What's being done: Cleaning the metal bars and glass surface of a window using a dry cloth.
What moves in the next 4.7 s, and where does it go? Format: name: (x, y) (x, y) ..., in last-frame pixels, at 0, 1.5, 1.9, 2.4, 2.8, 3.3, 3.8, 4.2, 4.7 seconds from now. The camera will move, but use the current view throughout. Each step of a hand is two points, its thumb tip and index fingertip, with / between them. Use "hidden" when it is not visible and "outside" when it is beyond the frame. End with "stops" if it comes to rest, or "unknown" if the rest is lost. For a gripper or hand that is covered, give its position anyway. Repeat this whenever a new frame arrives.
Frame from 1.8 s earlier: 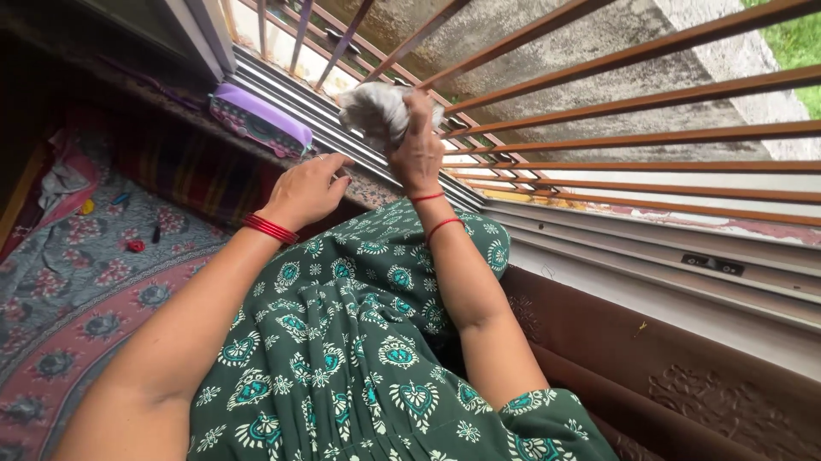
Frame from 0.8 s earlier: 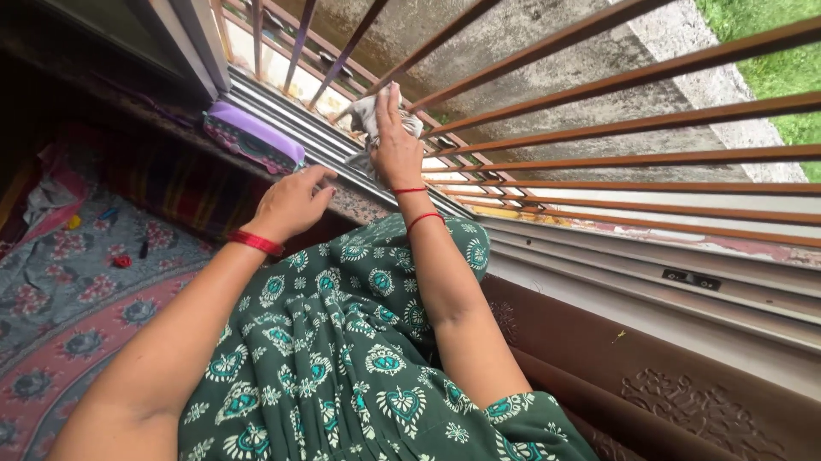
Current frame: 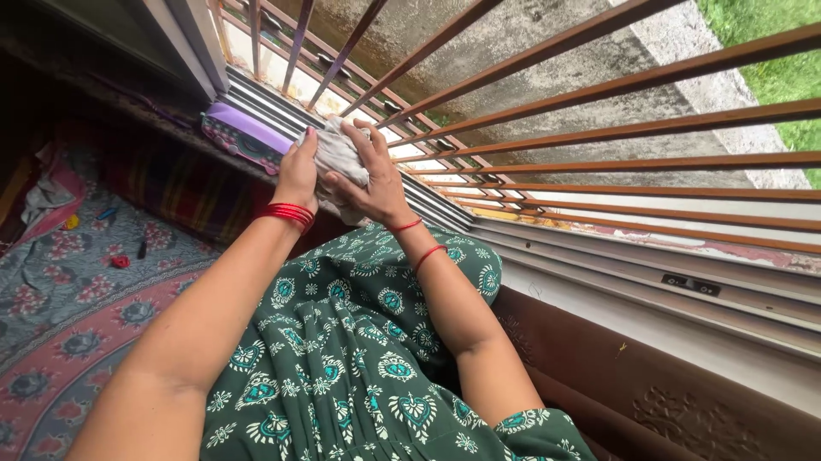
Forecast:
grey-white cleaning cloth: (337, 161) (344, 70) (323, 77) (334, 75) (338, 84) (316, 85) (299, 44) (292, 59) (301, 72)
left hand: (308, 127)/(323, 131) (355, 100)/(338, 49) (345, 98)/(333, 54) (345, 99)/(331, 49) (342, 115)/(348, 66) (315, 115)/(312, 68) (312, 77)/(293, 10) (296, 65)/(287, 12) (303, 84)/(310, 40)
right hand: (329, 177)/(347, 125) (378, 89)/(352, 74) (351, 102)/(335, 105) (353, 115)/(349, 101) (345, 126)/(340, 118) (341, 128)/(343, 115) (327, 146)/(335, 125) (334, 159)/(341, 135) (322, 164)/(330, 138)

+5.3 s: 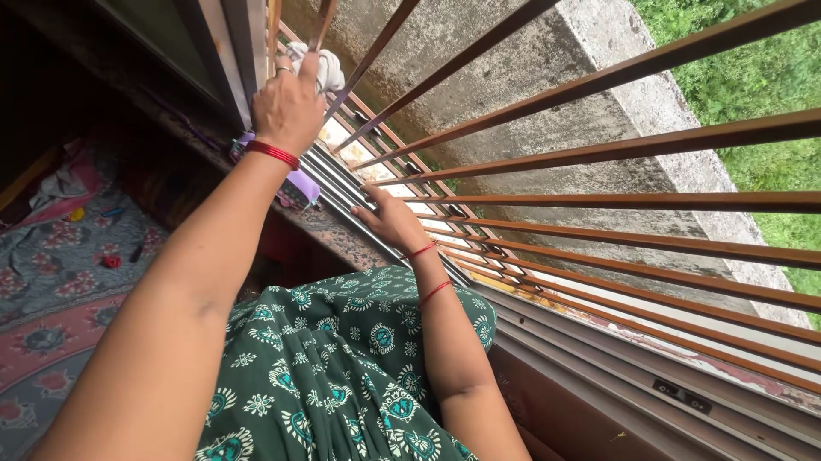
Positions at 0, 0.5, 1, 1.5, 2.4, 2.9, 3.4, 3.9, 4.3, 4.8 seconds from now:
grey-white cleaning cloth: (318, 72) (324, 76) (316, 88) (315, 153) (290, 65) (280, 55) (278, 55) (285, 75) (287, 84) (320, 165)
left hand: (321, 98)/(311, 59) (331, 102)/(329, 70) (328, 96)/(309, 65) (322, 143)/(322, 110) (297, 83)/(266, 41) (287, 89)/(269, 37) (276, 84)/(275, 41) (283, 74)/(274, 21) (282, 75)/(278, 27) (308, 165)/(297, 129)

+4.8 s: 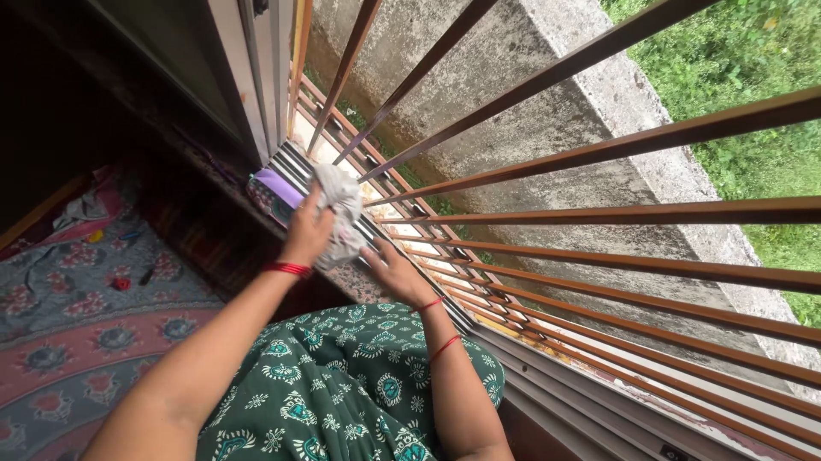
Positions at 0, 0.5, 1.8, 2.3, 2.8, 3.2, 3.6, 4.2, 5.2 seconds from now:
grey-white cleaning cloth: (337, 209) (369, 232) (307, 108) (308, 119) (307, 138) (307, 130) (298, 136) (298, 150) (319, 147)
left hand: (327, 209)/(319, 176) (362, 222)/(357, 214) (317, 130)/(295, 87) (306, 122)/(303, 78) (310, 119)/(316, 87) (307, 128)/(309, 98) (302, 154)/(297, 119) (300, 160)/(294, 122) (317, 163)/(322, 122)
right hand: (366, 252)/(374, 239) (378, 238)/(364, 235) (333, 285)/(344, 253) (336, 284)/(346, 252) (341, 287)/(352, 258) stops

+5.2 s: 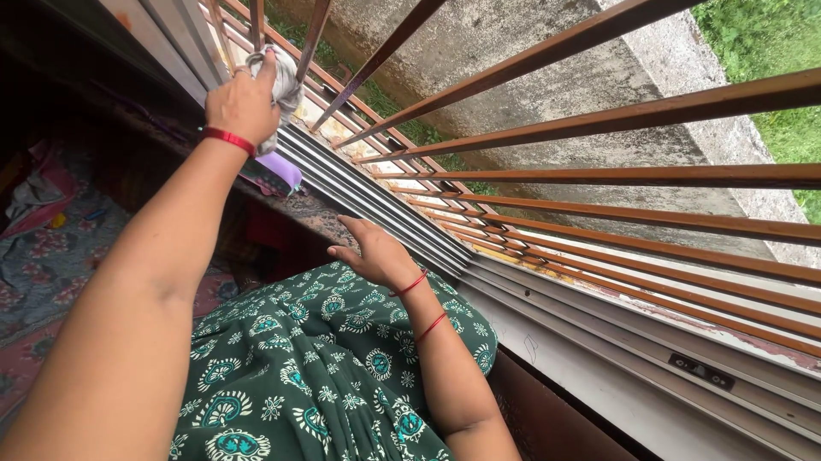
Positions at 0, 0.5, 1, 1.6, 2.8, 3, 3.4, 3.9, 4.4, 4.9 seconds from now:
grey-white cleaning cloth: (276, 87) (288, 123) (317, 121) (307, 170) (280, 172) (313, 180) (381, 168) (389, 191) (376, 175) (417, 193)
left hand: (278, 108)/(274, 53) (284, 117)/(281, 64) (320, 140)/(319, 96) (303, 180)/(317, 139) (281, 177)/(293, 153) (303, 194)/(322, 168) (373, 174)/(384, 142) (379, 198)/(392, 158) (369, 180)/(391, 161) (405, 197)/(433, 183)
right hand: (330, 251)/(341, 217) (334, 251)/(344, 216) (333, 247)/(342, 213) (342, 241)/(352, 209) (344, 248)/(355, 216) (344, 248)/(356, 215) (355, 248)/(363, 223) (358, 245)/(373, 231) (358, 244)/(367, 219) (360, 262)/(371, 241)

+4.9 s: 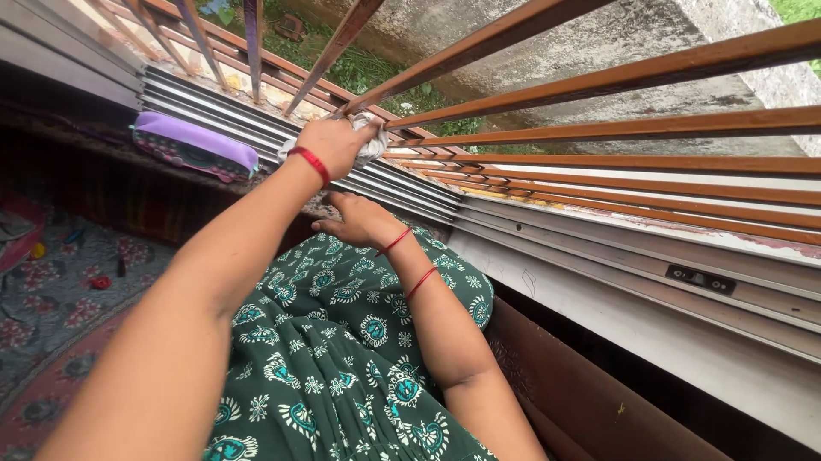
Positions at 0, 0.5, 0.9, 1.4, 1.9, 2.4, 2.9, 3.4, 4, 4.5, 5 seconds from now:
grey-white cleaning cloth: (364, 137) (349, 141) (351, 140) (361, 155) (359, 174) (380, 185) (407, 163) (384, 159) (397, 161) (361, 136) (360, 172)
left hand: (352, 145)/(379, 121) (331, 152)/(353, 122) (343, 146)/(352, 124) (347, 163)/(366, 128) (361, 173)/(365, 151) (371, 187)/(367, 164) (372, 122)/(363, 87) (357, 106)/(358, 100) (331, 131)/(359, 92) (325, 167)/(333, 129) (323, 177)/(331, 145)
right hand: (316, 228)/(327, 201) (318, 222)/(324, 191) (324, 225)/(345, 205) (336, 223)/(347, 199) (354, 191)/(377, 150) (382, 197)/(387, 160) (396, 168)/(426, 139) (367, 157)/(411, 132) (381, 171)/(418, 145) (359, 123)/(404, 92) (359, 188)/(387, 145)

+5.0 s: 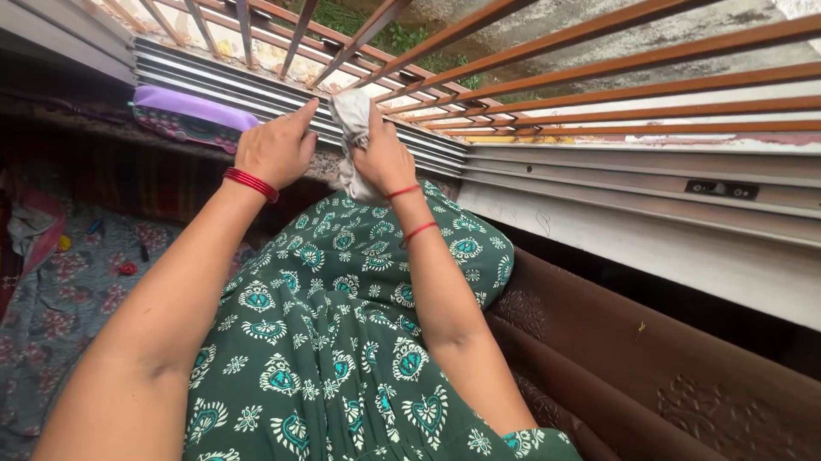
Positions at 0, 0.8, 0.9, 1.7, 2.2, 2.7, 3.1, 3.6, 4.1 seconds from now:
grey-white cleaning cloth: (353, 131) (428, 123) (426, 122) (407, 128) (441, 137) (422, 142) (468, 144) (440, 149) (465, 147)
left hand: (314, 138)/(317, 102) (380, 113)/(386, 77) (382, 103)/(383, 60) (401, 77)/(398, 61) (397, 70)/(393, 62) (389, 127)/(362, 64) (387, 146)/(371, 88) (376, 161)/(371, 115) (391, 168)/(387, 124)
right hand: (354, 148)/(377, 97) (424, 137)/(454, 99) (424, 136)/(448, 95) (409, 144)/(429, 100) (439, 145)/(460, 112) (422, 150)/(442, 120) (470, 145)/(493, 122) (436, 142)/(475, 124) (462, 138)/(489, 133)

